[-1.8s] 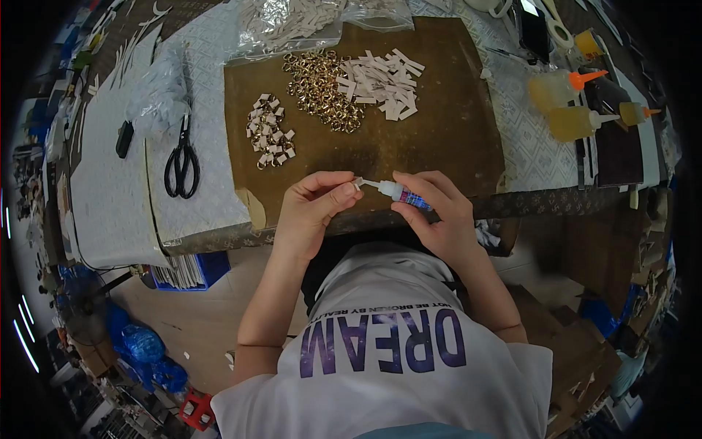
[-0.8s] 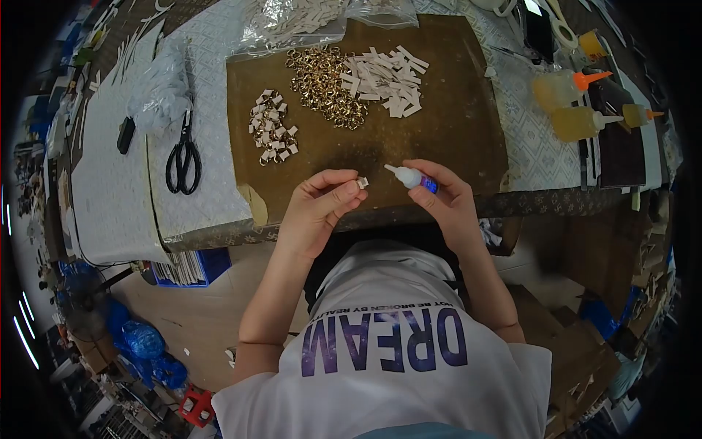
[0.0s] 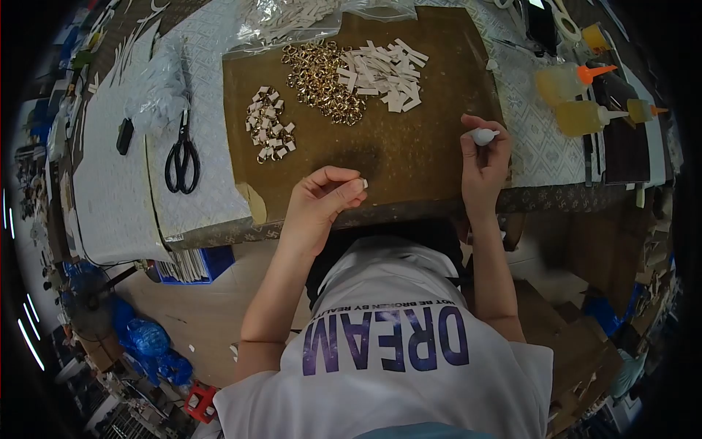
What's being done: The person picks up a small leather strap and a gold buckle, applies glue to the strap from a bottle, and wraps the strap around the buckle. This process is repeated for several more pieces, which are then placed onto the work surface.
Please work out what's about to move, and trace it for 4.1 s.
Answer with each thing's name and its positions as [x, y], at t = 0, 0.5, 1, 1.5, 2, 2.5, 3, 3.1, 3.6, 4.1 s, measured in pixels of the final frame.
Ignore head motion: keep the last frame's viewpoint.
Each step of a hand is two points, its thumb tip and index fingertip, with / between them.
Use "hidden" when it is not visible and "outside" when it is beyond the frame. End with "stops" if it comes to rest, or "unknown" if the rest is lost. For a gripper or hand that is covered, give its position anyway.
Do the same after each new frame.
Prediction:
gold buckle with folded white strap: [363, 183] [358, 187] [304, 158] [299, 160] [301, 160] [325, 162] [348, 175] [342, 166] hidden hidden
small white leather strap: hidden hidden hidden hidden [364, 131] [348, 141] [351, 158] [351, 153] [358, 146] [360, 143]
left hand: [353, 184]/[356, 176] [349, 186]/[335, 186] [306, 159]/[282, 177] [300, 161]/[278, 181] [301, 162]/[278, 180] [323, 166]/[317, 161] [341, 178]/[341, 169] [331, 168]/[331, 160] [333, 110]/[329, 100] [337, 150]/[344, 138]
right hand: [467, 136]/[480, 123] [459, 133]/[481, 113] [425, 148]/[427, 139] [357, 81]/[354, 74] [371, 138]/[374, 132] [348, 168]/[347, 153] [356, 173]/[357, 168] [356, 168]/[354, 163] [372, 151]/[368, 143] [373, 147]/[369, 142]

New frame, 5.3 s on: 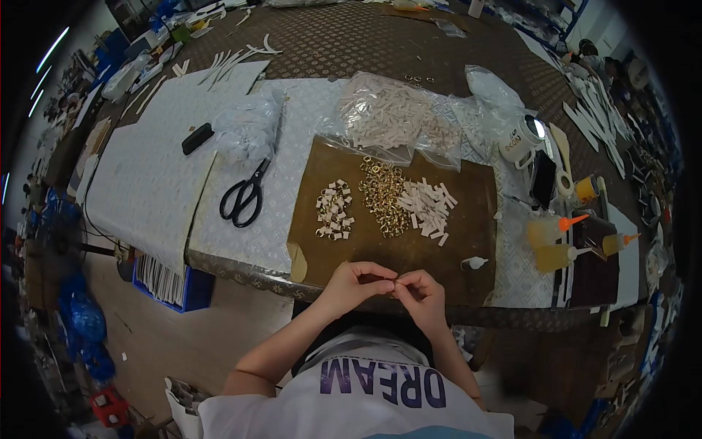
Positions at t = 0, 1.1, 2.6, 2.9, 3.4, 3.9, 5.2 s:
small white glue bottle: [475, 263] [431, 285] [449, 271] [461, 266] [440, 273] [449, 272] [452, 270]
small white leather strap: [394, 285] [393, 268] [391, 272] stops
small gold buckle: [392, 288] [390, 269] [388, 273] [390, 277] [389, 277] [387, 277] [385, 273]
left hand: [388, 285]/[394, 277] [385, 268]/[388, 260] [383, 271]/[386, 264] [387, 275]/[388, 267] [387, 275]/[383, 269] [386, 274]/[367, 271] [386, 273]/[369, 281]
right hand: [398, 287]/[399, 283] [422, 294]/[435, 269] [442, 280]/[445, 262] [451, 271]/[460, 255] [429, 274]/[441, 262] [437, 270]/[451, 261] [443, 271]/[466, 265]

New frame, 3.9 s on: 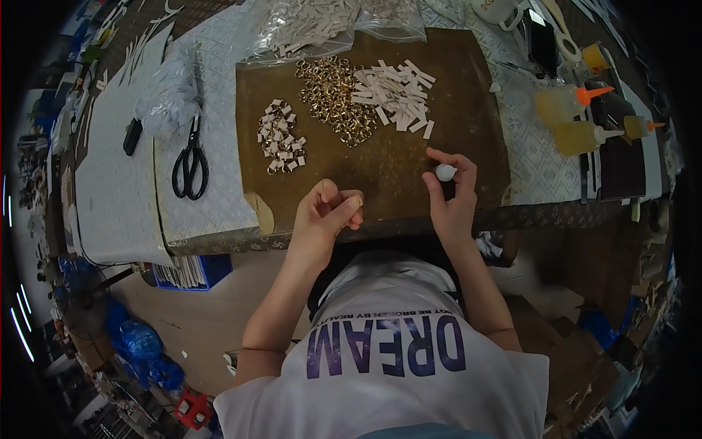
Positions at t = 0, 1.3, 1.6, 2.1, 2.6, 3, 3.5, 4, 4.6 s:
small white leather strap: [360, 201] [359, 204] [379, 222] [380, 218] hidden hidden hidden hidden hidden
small gold buckle: [358, 203] [349, 202] [374, 222] [379, 219] hidden hidden hidden hidden hidden
small white leather strap: hidden hidden hidden hidden hidden hidden [392, 113] [372, 183] [380, 185]
left hand: [356, 200]/[329, 203] [350, 201]/[331, 220] [366, 224]/[364, 222] [366, 220]/[368, 212] [333, 126]/[335, 115] [394, 109]/[396, 95] [382, 121]/[382, 112] [344, 164]/[342, 155] [348, 166]/[354, 158]
right hand: [428, 174]/[444, 159] [435, 175]/[464, 162] [386, 230]/[394, 216] [379, 213]/[382, 211] [389, 194]/[388, 189] [392, 198]/[392, 191] [395, 191]/[396, 180] [383, 185]/[380, 178] [392, 188]/[386, 178]

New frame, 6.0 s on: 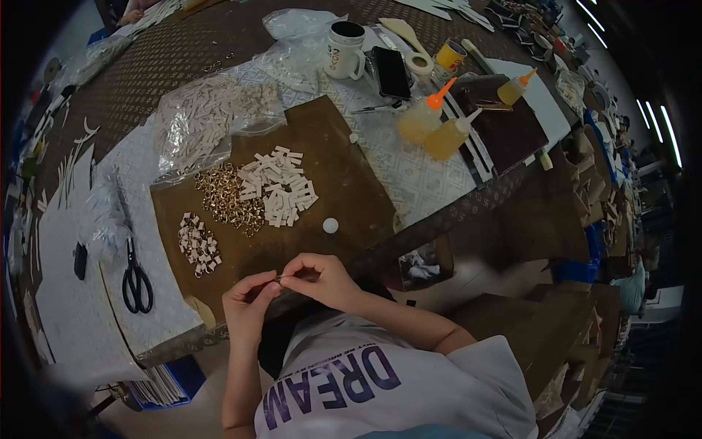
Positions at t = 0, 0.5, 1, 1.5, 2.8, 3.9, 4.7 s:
small white glue bottle: [330, 226] [330, 226] [328, 229] [301, 268] [333, 225] [333, 218] [329, 217]
small white leather strap: [279, 280] [284, 277] [268, 270] [267, 273] [267, 277] [261, 280] [254, 282]
small gold buckle: [276, 282] [282, 279] [267, 273] [266, 276] [266, 280] [260, 282] [252, 283]
left hand: [274, 285]/[273, 274] [280, 284]/[278, 273] [260, 275]/[260, 265] [258, 278]/[260, 266] [260, 279]/[260, 271] [258, 281]/[241, 283] [251, 282]/[231, 292]
right hand: [286, 282]/[286, 279] [291, 282]/[290, 277] [319, 240]/[322, 217] [302, 280]/[291, 258] [334, 232]/[326, 217] [319, 225]/[327, 208] [282, 234]/[280, 222]

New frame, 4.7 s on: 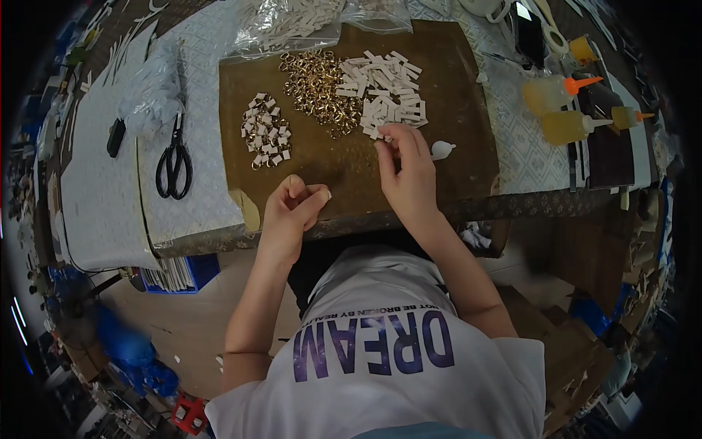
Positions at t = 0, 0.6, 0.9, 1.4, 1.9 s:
small white leather strap: [328, 194] [314, 200] [307, 203] [300, 202] [299, 196]
small gold buckle: [326, 195] [311, 200] [303, 202] [296, 201] [294, 193]
right hand: [380, 148]/[385, 134] [363, 121]/[377, 112] [365, 119]/[378, 111] [371, 114]/[377, 104] [374, 112]/[373, 104]

